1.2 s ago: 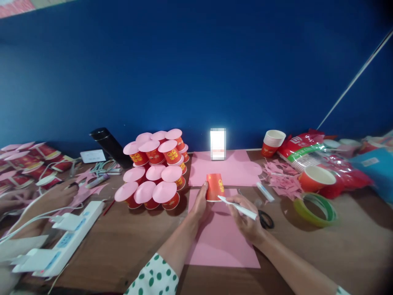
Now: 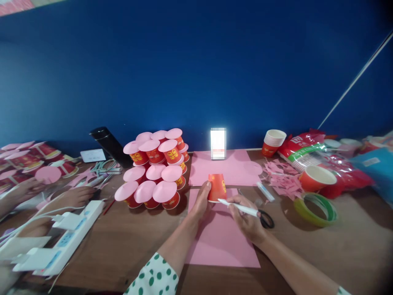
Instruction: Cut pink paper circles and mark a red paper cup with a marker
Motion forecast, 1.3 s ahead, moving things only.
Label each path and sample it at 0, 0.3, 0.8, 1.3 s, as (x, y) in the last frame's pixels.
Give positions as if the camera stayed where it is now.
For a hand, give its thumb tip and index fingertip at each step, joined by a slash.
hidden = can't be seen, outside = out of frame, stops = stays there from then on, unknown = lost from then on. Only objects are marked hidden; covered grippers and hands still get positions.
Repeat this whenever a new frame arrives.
white marker pen: (239, 207) (245, 205) (244, 199) (242, 203)
right hand: (231, 204)/(228, 205) (238, 201)/(234, 199) (240, 197)/(237, 189) (238, 200)/(234, 192)

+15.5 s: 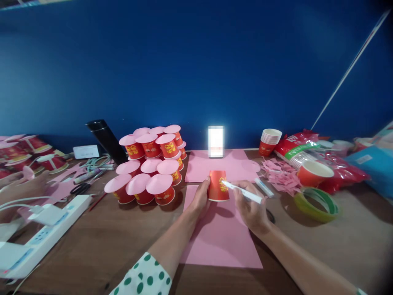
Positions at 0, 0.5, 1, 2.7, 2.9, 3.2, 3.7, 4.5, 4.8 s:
red paper cup with gold print: (219, 185) (218, 185) hidden (212, 174) (213, 174) (215, 176) (218, 179) stops
right hand: (236, 189)/(232, 187) (236, 191)/(231, 190) (237, 188)/(233, 189) (231, 188)/(224, 179) (233, 187)/(227, 176) (237, 189)/(230, 177) (233, 189)/(227, 181) stops

